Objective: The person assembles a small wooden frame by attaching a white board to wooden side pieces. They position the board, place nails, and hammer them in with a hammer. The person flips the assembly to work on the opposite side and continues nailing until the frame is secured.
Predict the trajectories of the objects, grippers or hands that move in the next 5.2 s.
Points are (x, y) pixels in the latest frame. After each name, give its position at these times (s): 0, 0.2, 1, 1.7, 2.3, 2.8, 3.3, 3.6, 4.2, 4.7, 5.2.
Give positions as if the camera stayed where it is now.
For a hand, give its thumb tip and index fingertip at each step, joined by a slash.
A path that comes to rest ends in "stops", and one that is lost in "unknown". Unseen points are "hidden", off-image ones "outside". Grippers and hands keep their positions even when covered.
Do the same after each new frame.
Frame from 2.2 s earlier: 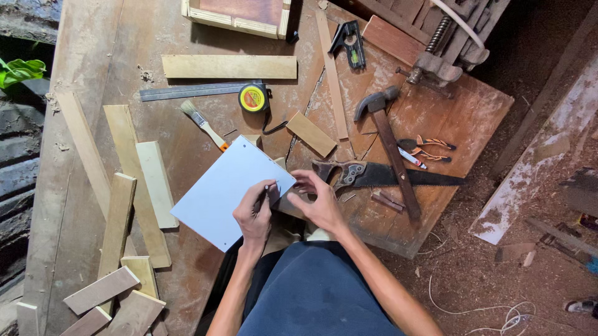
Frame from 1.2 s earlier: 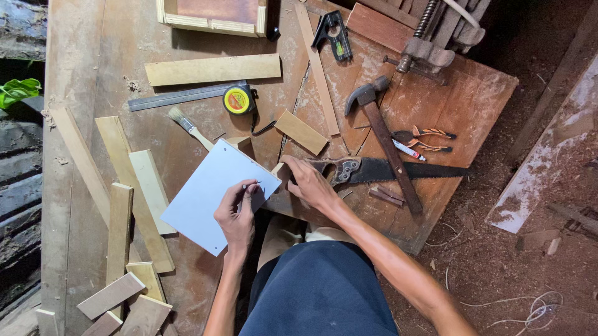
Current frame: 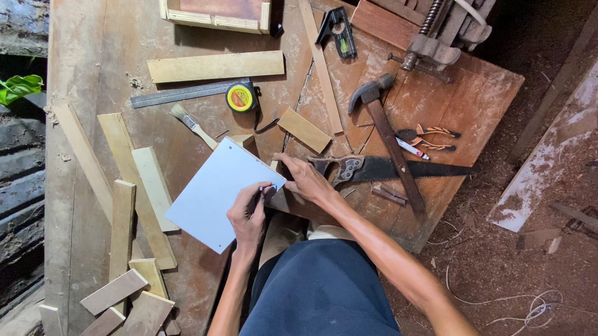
claw hammer with wooden handle: (385, 131) (385, 131) (385, 131) (385, 131) (385, 131) (385, 131) (390, 132) (391, 130) (397, 130) (375, 152) (360, 173)
small metal nail: (268, 187) (269, 188) (269, 188) (269, 189) (271, 189) (276, 190) (276, 192) (277, 191) stops
left hand: (262, 192)/(265, 183) (263, 192)/(264, 183) (258, 199)/(262, 185) (258, 202)/(262, 186) (261, 200)/(266, 186) (267, 200)/(271, 191) (267, 201)/(271, 192) (266, 199)/(271, 190) (272, 199)/(274, 188) (271, 199)/(274, 189) (271, 204)/(275, 189)
right hand: (285, 183)/(277, 154) (285, 183)/(277, 155) (282, 184)/(277, 157) (283, 184)/(279, 157) (285, 184)/(280, 157) (298, 182)/(300, 158) (393, 164)/(416, 148) (396, 165)/(410, 152) (402, 161)/(412, 161) (379, 186)/(382, 190) (350, 199)/(361, 211)

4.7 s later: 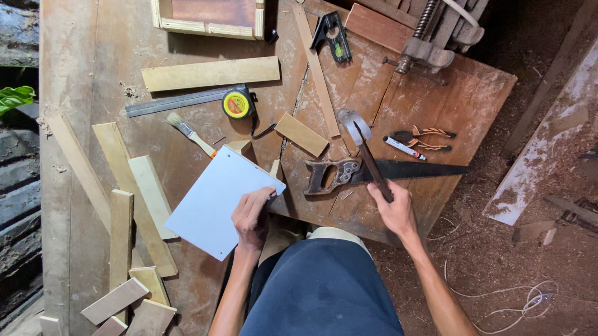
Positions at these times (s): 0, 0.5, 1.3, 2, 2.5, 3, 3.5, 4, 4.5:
claw hammer with wooden handle: (366, 154) (351, 178) (335, 200) (333, 194) (340, 190) (336, 191) (333, 190) (337, 189) (336, 200)
white board with wooden side pieces: (224, 202) (223, 207) (233, 190) (236, 184) stops
small metal nail: (275, 191) (277, 190) (285, 171) (287, 167) (286, 167) (287, 166) (288, 165) (288, 164) hidden
left hand: (267, 199)/(270, 189) (267, 205)/(272, 189) (278, 182)/(281, 169) (280, 176)/(283, 165) stops
right hand: (372, 186)/(374, 190) (344, 200)/(354, 211) (343, 218)/(350, 217) (341, 214)/(347, 212) (346, 212)/(351, 209) (341, 212)/(355, 216) (343, 211)/(355, 214) (345, 211)/(353, 214) (338, 214)/(350, 220)

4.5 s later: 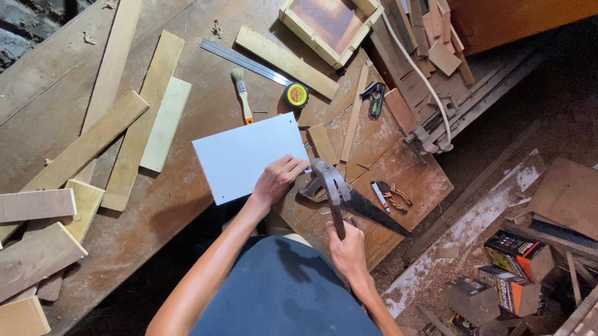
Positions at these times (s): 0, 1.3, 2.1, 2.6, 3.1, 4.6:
claw hammer with wooden handle: (335, 207) (323, 205) (307, 161) (295, 160) (294, 159) (326, 212)
white board with wooden side pieces: (252, 158) (244, 150) (233, 153) (234, 155) (235, 156) (241, 153)
left hand: (293, 172)/(305, 161) (291, 165)/(307, 155) (280, 170)/(295, 159) (282, 172)/(294, 159) (281, 172)/(295, 160) (283, 167)/(304, 158)
right hand: (330, 221)/(332, 232) (317, 224)/(316, 228) (275, 179)/(292, 161) (270, 181)/(279, 163) (270, 183)/(281, 161) (319, 223)/(319, 235)

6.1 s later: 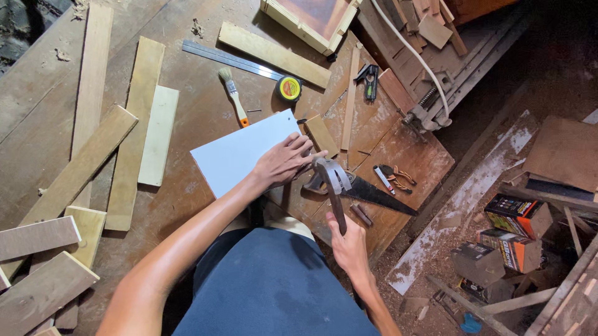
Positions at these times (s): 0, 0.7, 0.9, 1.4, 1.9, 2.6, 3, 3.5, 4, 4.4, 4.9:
claw hammer with wooden handle: (336, 203) (338, 204) (350, 213) (358, 223) (349, 216) (345, 205) (343, 203) (334, 199) (335, 199) (329, 196) (329, 192)
white board with wooden side pieces: (252, 156) (253, 156) (252, 156) (252, 156) (253, 157) (252, 153) (249, 153) (239, 150) (239, 148) (241, 149) (247, 147)
left hand: (302, 162)/(328, 149) (301, 162)/(327, 149) (300, 162)/(327, 148) (296, 165)/(326, 150) (299, 165)/(326, 151) (306, 175)/(309, 150) (294, 181)/(304, 139) (285, 171)/(292, 136) (285, 171)/(291, 135) (289, 175)/(295, 138) (298, 174)/(297, 138)
right hand: (331, 217)/(333, 223) (330, 216)/(333, 228) (338, 220)/(339, 234) (340, 222)/(338, 232) (335, 218)/(339, 234) (337, 217)/(340, 234) (335, 216)/(338, 231) (329, 210)/(324, 223) (331, 209)/(326, 222) (323, 208)/(324, 215) (323, 206)/(324, 208)

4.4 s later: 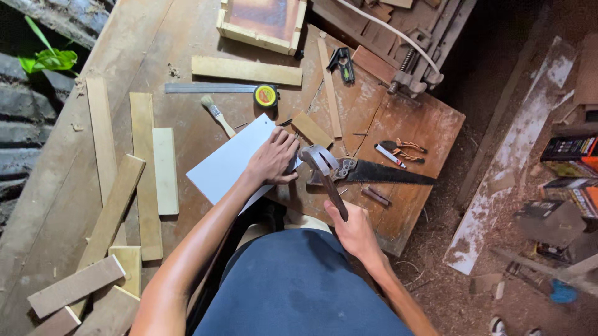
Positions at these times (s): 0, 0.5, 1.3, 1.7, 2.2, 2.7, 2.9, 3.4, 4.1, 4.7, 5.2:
claw hammer with wooden handle: (333, 190) (333, 186) (372, 197) (370, 195) (390, 206) (389, 188) (369, 185) (333, 186) (353, 180) (380, 184) (385, 175)
white board with wooden side pieces: (244, 166) (252, 163) stops
left hand: (296, 179)/(292, 143) (304, 176)/(294, 143) (305, 176)/(296, 141) (304, 176)/(297, 142) (304, 176)/(296, 141) (303, 178)/(299, 137) (305, 176)/(297, 133) (305, 176)/(298, 133) (307, 173)/(295, 129) (307, 175)/(295, 129) (305, 177)/(295, 132)
right hand: (328, 204)/(334, 210) (328, 201)/(332, 203) (342, 205)/(347, 223) (345, 208)/(350, 227) (354, 209)/(356, 226) (360, 210)/(365, 228) (352, 212)/(357, 227) (341, 211)/(346, 229) (358, 212)/(361, 233) (374, 231)/(369, 242) (382, 216)/(376, 229)

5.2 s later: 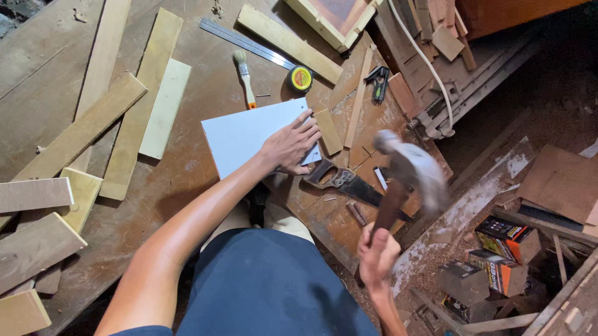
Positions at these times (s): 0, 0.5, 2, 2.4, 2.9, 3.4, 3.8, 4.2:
claw hammer with wooden handle: (392, 201) (363, 194) (335, 194) (386, 207) (361, 194) (349, 188) (378, 160) (369, 160)
white board with wooden side pieces: (262, 140) (259, 142) (262, 140) (262, 141) (259, 140) (255, 143) (250, 149) (247, 145)
small metal nail: (315, 154) (315, 154) (315, 154) (315, 154) (315, 154) (315, 154) (315, 154) (315, 167)
left hand: (307, 175)/(314, 127) (306, 174)/(314, 126) (311, 172)/(316, 122) (308, 175)/(313, 123) (308, 175)/(310, 124) (308, 174)/(317, 131) (286, 189)/(284, 196) (258, 172)/(259, 160)
right hand: (383, 236)/(365, 245) (363, 227)/(353, 245) (341, 216)/(339, 236) (368, 233)/(351, 239) (357, 224)/(346, 241) (351, 207)/(346, 221) (373, 170)/(372, 179) (365, 172)/(373, 176)

